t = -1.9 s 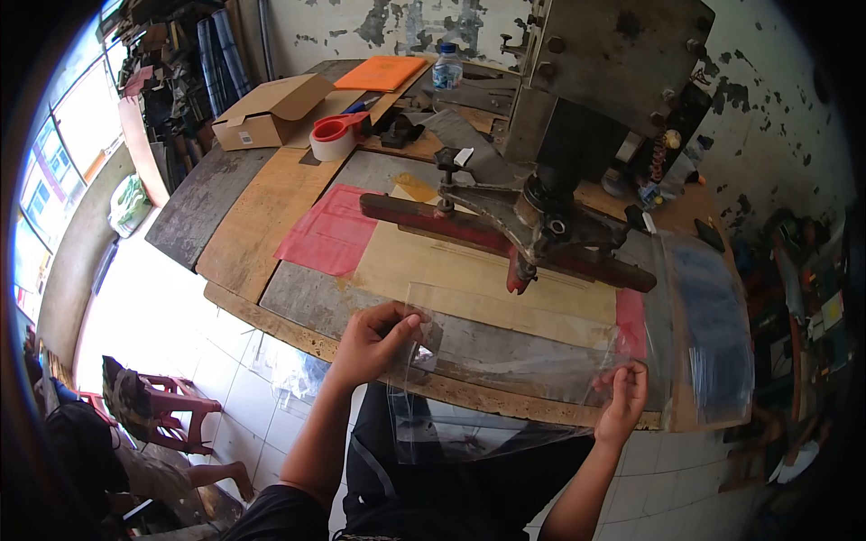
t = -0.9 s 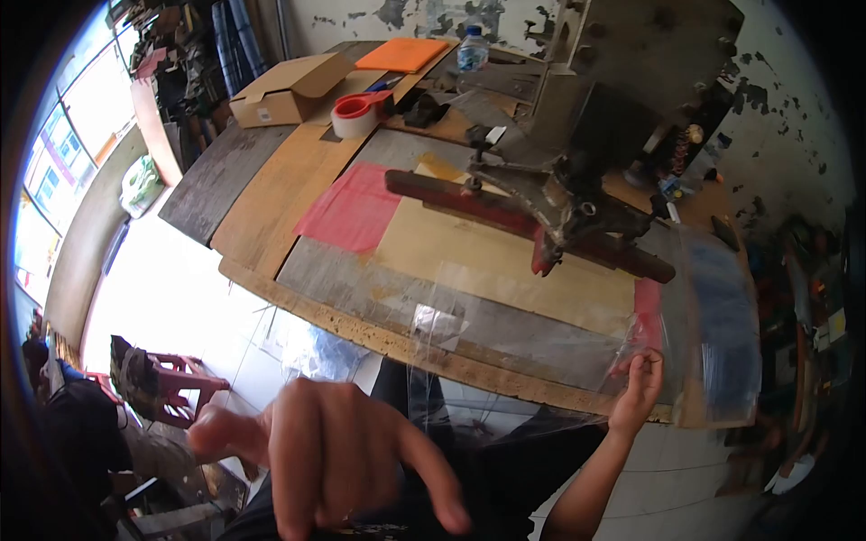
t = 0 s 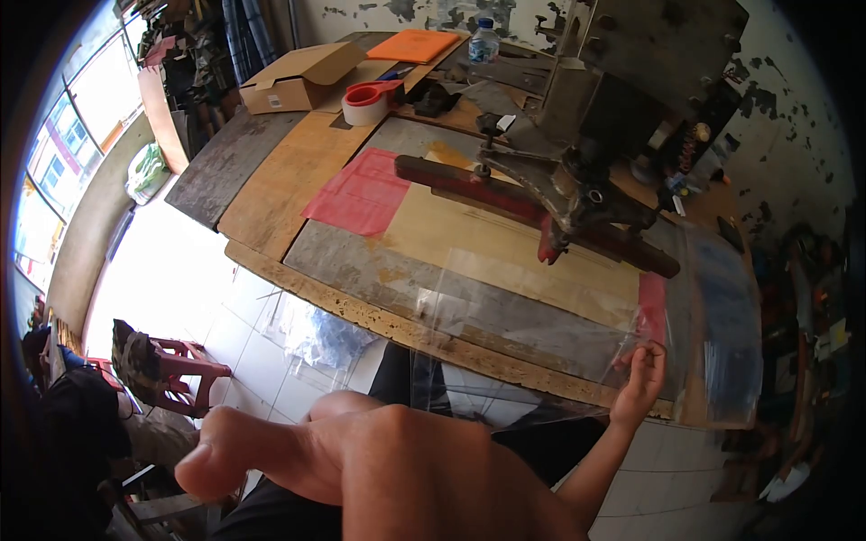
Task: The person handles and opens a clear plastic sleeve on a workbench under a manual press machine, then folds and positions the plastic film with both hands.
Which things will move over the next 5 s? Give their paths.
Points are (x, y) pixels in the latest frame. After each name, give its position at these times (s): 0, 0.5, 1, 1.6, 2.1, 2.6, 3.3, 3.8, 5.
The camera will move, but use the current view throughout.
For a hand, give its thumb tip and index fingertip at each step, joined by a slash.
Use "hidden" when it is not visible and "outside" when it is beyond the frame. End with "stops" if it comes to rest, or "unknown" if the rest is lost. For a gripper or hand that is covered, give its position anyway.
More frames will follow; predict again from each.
clear plastic sleeve: (528, 346) (537, 373) (530, 392) (525, 398) (523, 415) (515, 423) (515, 424) (517, 423) (525, 381)
left hand: (186, 422)/outside (559, 360)/(560, 327) (527, 376)/(529, 361) (535, 372)/(534, 360) (540, 381)/(520, 373) (538, 387)/(528, 376) (533, 386)/(530, 378) (537, 386)/(532, 377) (469, 317)/(473, 306)
right hand: (642, 349)/(639, 347) (620, 363)/(621, 359) (598, 369)/(605, 358) (583, 380)/(594, 358) (552, 389)/(573, 363) (567, 381)/(572, 369) (564, 382)/(568, 374) (572, 378)/(573, 373) (634, 343)/(627, 343)

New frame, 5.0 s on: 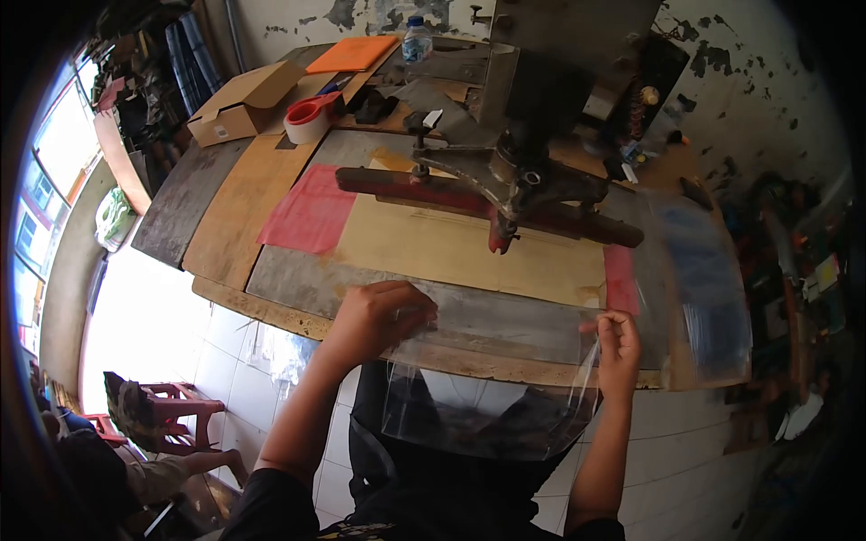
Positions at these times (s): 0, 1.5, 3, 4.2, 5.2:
left hand: (426, 319)/(428, 307) (239, 527)/outside (436, 308)/(421, 299) (414, 290)/(426, 303) (402, 282)/(415, 298)
right hand: (604, 320)/(598, 320) (606, 315)/(599, 316) (611, 317)/(604, 317) (596, 327)/(607, 308) (580, 348)/(584, 338)

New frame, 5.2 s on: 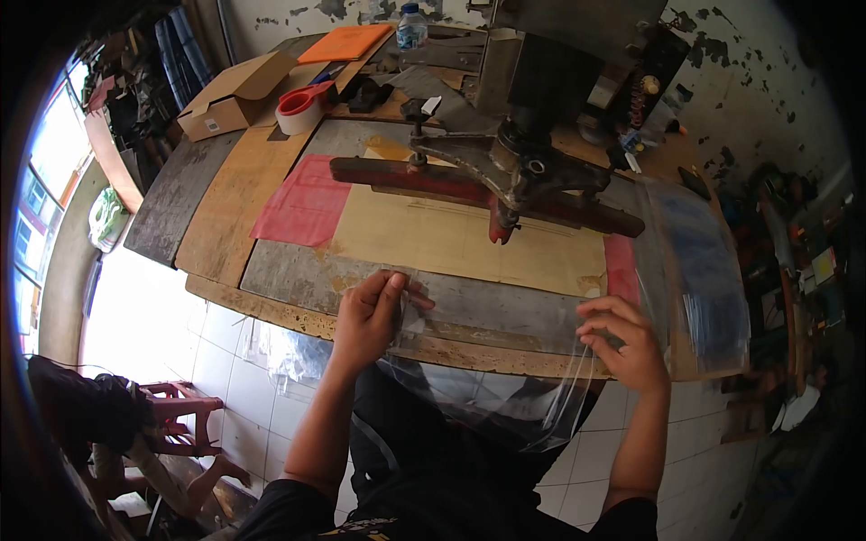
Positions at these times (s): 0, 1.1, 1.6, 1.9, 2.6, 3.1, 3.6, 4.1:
left hand: (401, 275)/(414, 291) (389, 272)/(405, 286) (389, 274)/(405, 287) (389, 275)/(407, 288) (390, 276)/(405, 290) (396, 277)/(412, 288) (402, 277)/(418, 294) (403, 316)/(413, 316)
right hand: (583, 340)/(588, 329) (597, 329)/(604, 330) (605, 322)/(607, 324) (611, 320)/(611, 314) (608, 320)/(612, 318) (613, 312)/(611, 312) (608, 304)/(605, 302) (606, 334)/(603, 334)

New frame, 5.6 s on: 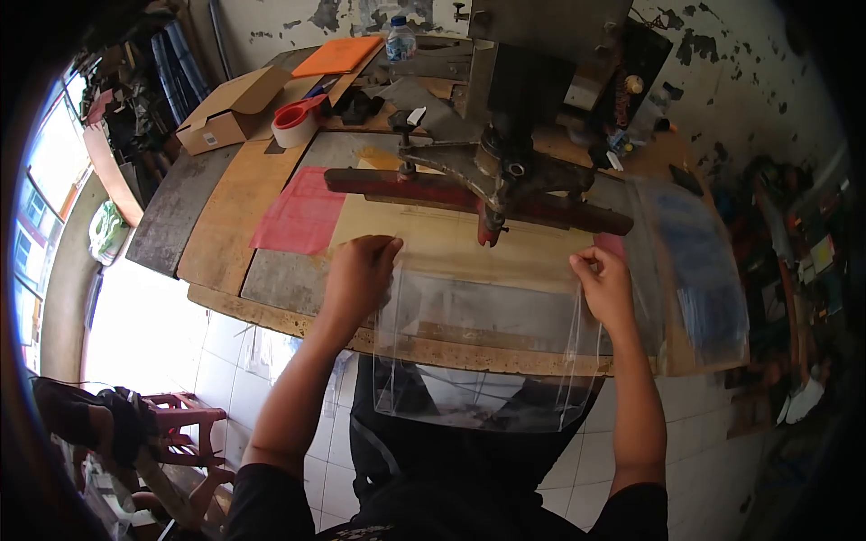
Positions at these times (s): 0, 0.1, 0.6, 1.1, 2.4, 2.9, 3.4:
clear plastic sleeve: (484, 344) (477, 334) (474, 323) (473, 319) (479, 356) (475, 350) (485, 344)
left hand: (394, 242)/(389, 249) (401, 234)/(392, 234) (394, 236)/(393, 233) (396, 233)/(392, 231) (336, 257)/(349, 263) (352, 260)/(362, 266) (354, 252)/(364, 257)
right hand: (574, 258)/(578, 261) (563, 249)/(566, 251) (559, 248)/(563, 244) (557, 248)/(562, 246) (627, 290)/(613, 295) (630, 280)/(613, 292) (631, 284)/(612, 297)

